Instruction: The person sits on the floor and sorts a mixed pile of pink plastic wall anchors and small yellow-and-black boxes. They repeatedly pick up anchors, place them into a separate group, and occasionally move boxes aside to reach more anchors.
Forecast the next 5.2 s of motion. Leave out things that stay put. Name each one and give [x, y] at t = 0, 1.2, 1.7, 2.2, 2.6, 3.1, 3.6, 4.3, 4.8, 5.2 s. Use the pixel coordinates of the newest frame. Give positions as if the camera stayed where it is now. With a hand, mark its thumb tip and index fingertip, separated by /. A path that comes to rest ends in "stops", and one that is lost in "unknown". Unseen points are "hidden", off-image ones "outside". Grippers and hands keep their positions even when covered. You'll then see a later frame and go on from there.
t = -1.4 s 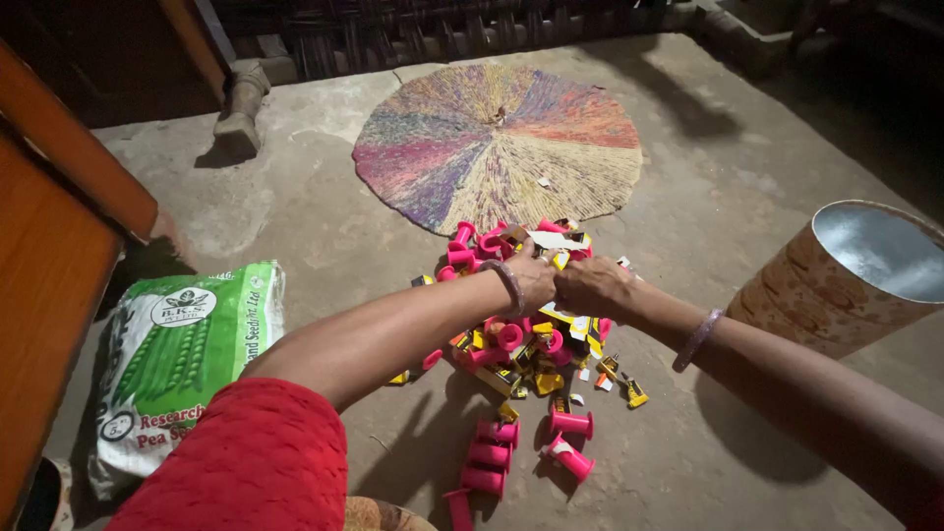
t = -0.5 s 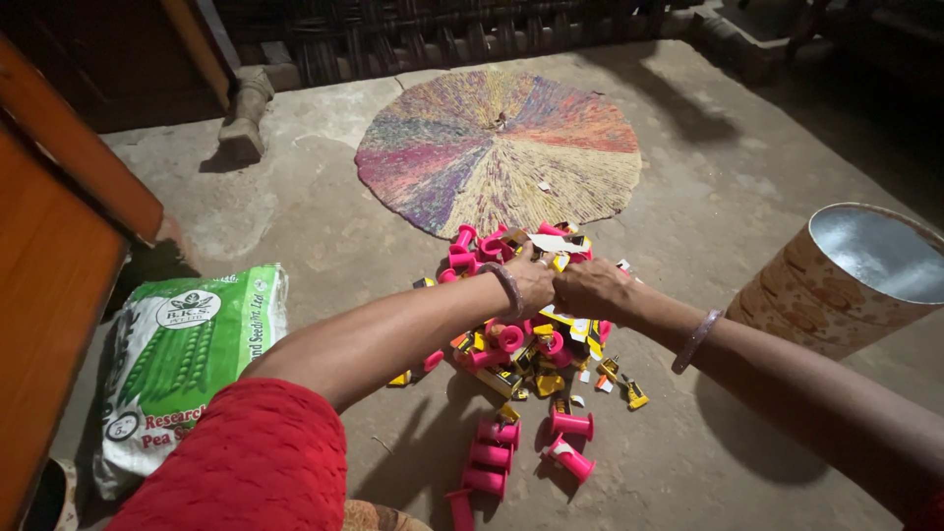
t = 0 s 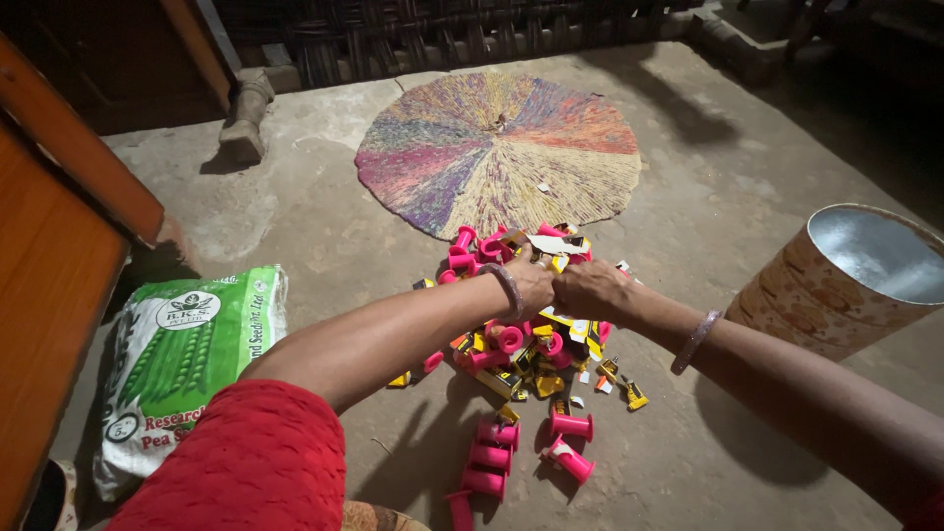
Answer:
pink plastic spool-shaped anchor: hidden hidden hidden [562, 294] [554, 303] [559, 299] [562, 293] [550, 286] [545, 279] [527, 284]
left hand: [531, 309]/[534, 298] [528, 311]/[530, 300] [516, 304]/[519, 287] [546, 292]/[556, 277] [537, 311]/[545, 293] [551, 303]/[552, 280] [551, 298]/[557, 290] [557, 300]/[557, 280] [552, 301]/[556, 266] [531, 300]/[535, 278]
right hand: [559, 308]/[574, 299] [553, 309]/[557, 296] [569, 304]/[556, 274] [585, 295]/[571, 277] [559, 309]/[551, 299] [579, 297]/[569, 292] [577, 302]/[572, 290] [554, 296]/[557, 287] [552, 289]/[556, 284] [545, 301]/[544, 279]

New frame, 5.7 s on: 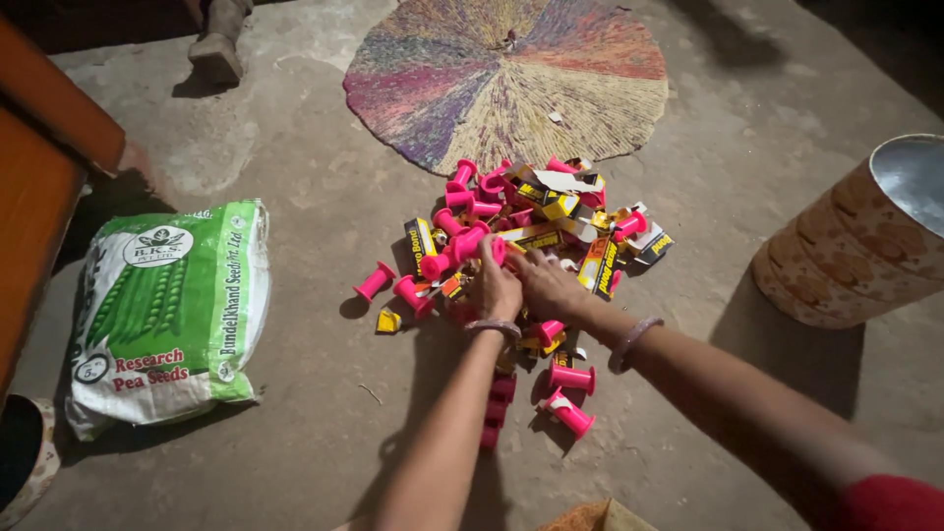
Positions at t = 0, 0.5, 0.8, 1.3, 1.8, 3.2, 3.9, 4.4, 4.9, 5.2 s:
pink plastic spool-shaped anchor: [494, 251] [510, 249] [515, 239] [535, 234] [556, 213] [404, 222] [449, 242] [390, 280] [415, 251] [392, 259]
pink plastic spool-shaped anchor: [375, 282] [375, 282] [375, 282] [375, 282] [375, 282] [375, 282] [448, 269] [416, 263] [394, 241] [368, 231]
yellow and black glue box: [420, 240] [420, 240] [420, 240] [420, 240] [420, 240] [420, 240] [442, 222] [442, 234] stops
left hand: [503, 269]/[493, 237] [527, 271]/[510, 232] [509, 255]/[512, 217] [533, 264]/[528, 205] [535, 236]/[542, 205] [415, 230]/[401, 215] [459, 248]/[459, 239] [405, 282]/[389, 279] [425, 267]/[407, 251] [401, 271]/[389, 254]
right hand: [514, 300]/[501, 258] [547, 295]/[532, 252] [521, 265]/[521, 218] [529, 251]/[534, 216] [544, 234]/[557, 196] [415, 301]/[428, 245] [481, 278]/[471, 245] [439, 318]/[417, 283] [437, 288]/[427, 259] [430, 287]/[431, 253]

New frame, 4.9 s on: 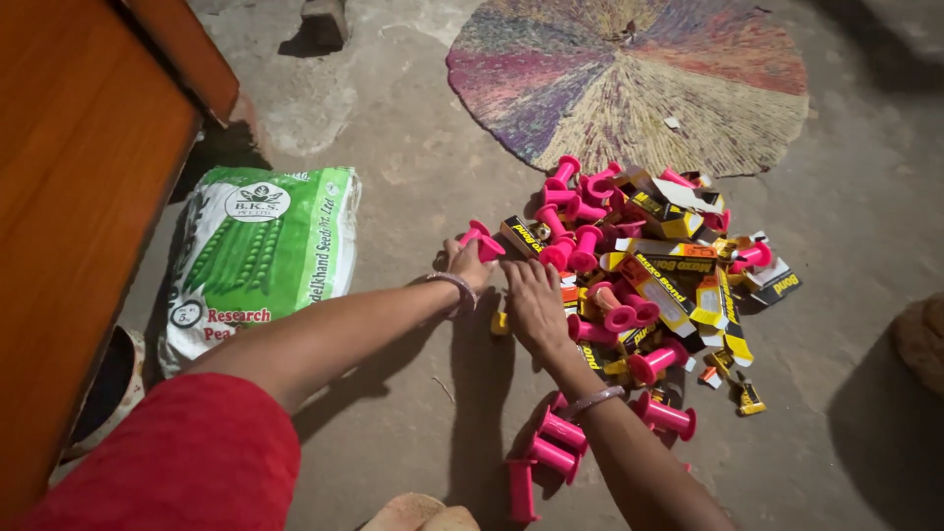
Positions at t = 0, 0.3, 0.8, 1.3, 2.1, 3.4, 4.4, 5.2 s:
pink plastic spool-shaped anchor: [488, 248] [463, 251] [423, 261] [415, 246] stops
pink plastic spool-shaped anchor: [470, 236] [446, 223] [446, 223] [446, 217] [444, 207] hidden [400, 232] [400, 232]
pink plastic spool-shaped anchor: hidden hidden [549, 280] [549, 280] [549, 280] [549, 280] [546, 275] [468, 260]
pink plastic spool-shaped anchor: [559, 255] [559, 255] [559, 255] [559, 255] [559, 255] [559, 255] [567, 240] [495, 271]
left hand: [496, 265]/[478, 246] [470, 267]/[460, 248] [436, 273]/[416, 247] [442, 234]/[419, 206] [431, 227]/[430, 192] [447, 238]/[443, 227] [539, 272]/[528, 269] [465, 266]/[474, 240]
right hand: [511, 292]/[505, 260] [505, 291]/[510, 254] [460, 298]/[447, 259] [469, 299]/[455, 252] [468, 276]/[472, 235] [455, 283]/[453, 247] [553, 273]/[565, 244] [484, 274]/[500, 248]

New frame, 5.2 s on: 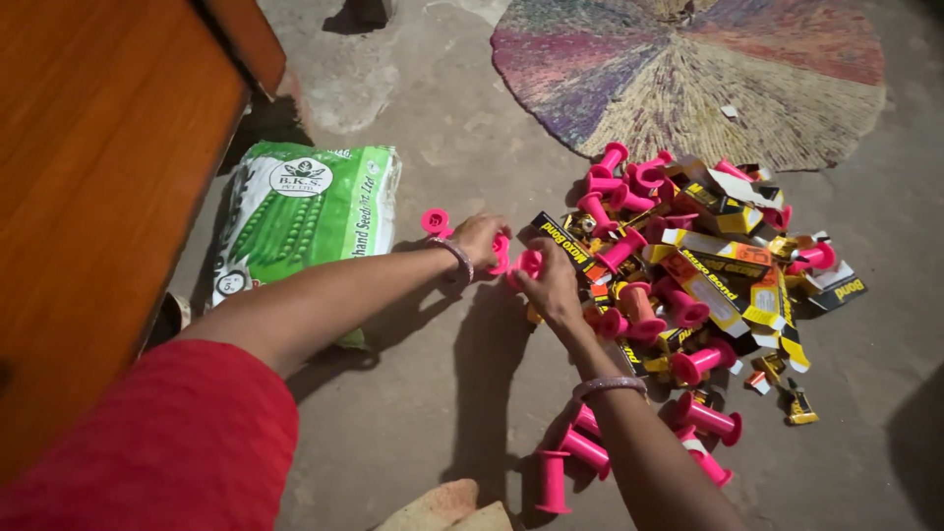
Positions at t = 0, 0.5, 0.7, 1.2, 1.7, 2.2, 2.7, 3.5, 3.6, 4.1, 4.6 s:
pink plastic spool-shaped anchor: [448, 242] [448, 242] [448, 242] [448, 242] [448, 242] [448, 242] [448, 242] [448, 242] [448, 242] [474, 268] [534, 249]
pink plastic spool-shaped anchor: [499, 254] hidden hidden hidden [485, 222] [471, 209] [458, 197] [557, 284] [550, 285] [589, 255] [589, 255]
pink plastic spool-shaped anchor: [527, 267] [519, 265] [520, 264] [523, 266] [500, 252] [468, 233] [463, 229] [534, 285] [526, 290] [517, 278] [539, 281]
yellow and black glue box: [565, 245] [565, 245] [565, 245] [565, 245] [565, 245] [565, 245] [565, 245] [566, 262] [549, 257] [551, 242] [551, 242]
left hand: [495, 260]/[505, 234] [505, 285]/[528, 239] [512, 282]/[536, 241] [519, 264]/[526, 249] [481, 214]/[494, 199] [453, 212]/[465, 199] [456, 210]/[466, 199] [567, 246]/[564, 235] [531, 256]/[534, 231] [458, 273]/[471, 253] [534, 257]/[525, 227]
right hand: [515, 269]/[533, 243] [511, 284]/[533, 245] [511, 281]/[536, 244] [518, 285]/[528, 261] [491, 261]/[509, 243] [469, 248]/[475, 231] [462, 247]/[471, 222] [579, 272]/[626, 260] [574, 273]/[623, 249] [510, 281]/[532, 241] [525, 268]/[540, 260]

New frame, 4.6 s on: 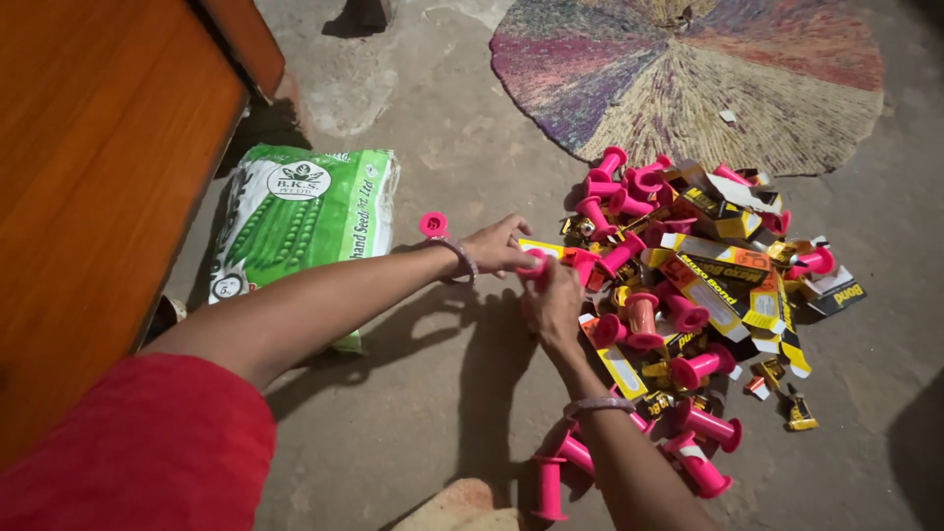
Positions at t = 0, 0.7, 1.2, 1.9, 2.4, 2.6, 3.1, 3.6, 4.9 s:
green and white pea seed bag: [301, 242] [301, 242] [255, 264] [233, 294] stops
pink plastic spool-shaped anchor: [531, 264] [500, 249] [487, 254] [479, 265] [460, 257] [455, 252] [457, 249] [427, 214] [414, 214]
pink plastic spool-shaped anchor: [434, 226] [434, 226] [434, 226] [443, 227] [408, 233] [401, 237] [389, 224] stops
pink plastic spool-shaped anchor: [538, 291] [569, 295] stops
left hand: [533, 265]/[524, 235] [437, 243]/[449, 205] [345, 304]/[345, 265] [447, 246]/[454, 211] [404, 231]/[412, 213] [397, 236]/[402, 214] [460, 268]/[463, 236] [431, 219]/[420, 201] [449, 242]/[461, 207]
right hand: [523, 277]/[539, 269] [495, 271]/[507, 254] [477, 278]/[483, 261] [471, 280]/[481, 260] [458, 279]/[465, 255] [451, 275]/[459, 253] [458, 267]/[466, 249] [466, 269]/[476, 248] [466, 266]/[476, 246]

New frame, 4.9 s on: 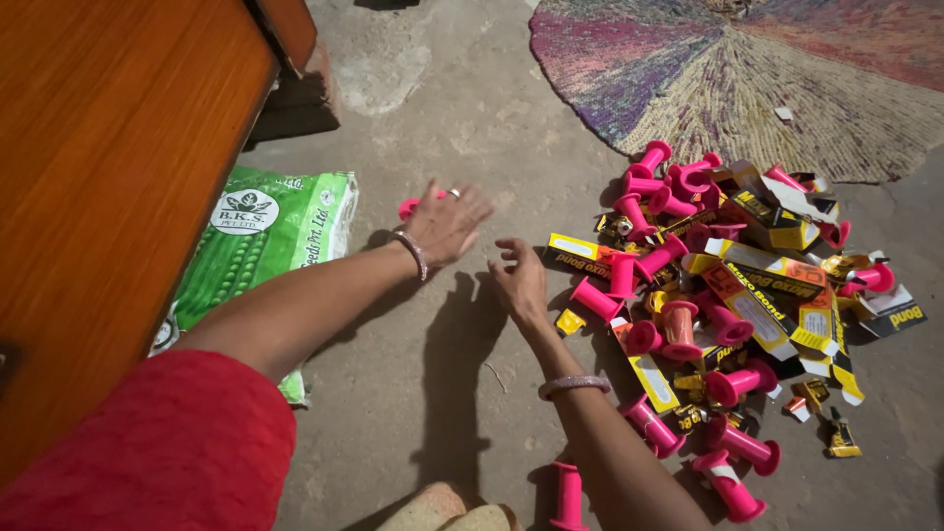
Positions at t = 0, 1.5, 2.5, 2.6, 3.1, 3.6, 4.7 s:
pink plastic spool-shaped anchor: [596, 301] [551, 276] [517, 276] [518, 276] [493, 263] [476, 263] [407, 247]
left hand: [474, 237]/[489, 202] [542, 265]/[546, 228] [511, 292]/[522, 242] [514, 297]/[526, 250] [496, 278]/[502, 242] [480, 280]/[485, 241] [414, 251]/[406, 216]
right hand: [491, 262]/[502, 242] [548, 275]/[556, 244] [519, 290]/[534, 260] [519, 286]/[529, 264] [504, 284]/[512, 259] [486, 283]/[493, 260] [427, 293]/[428, 245]

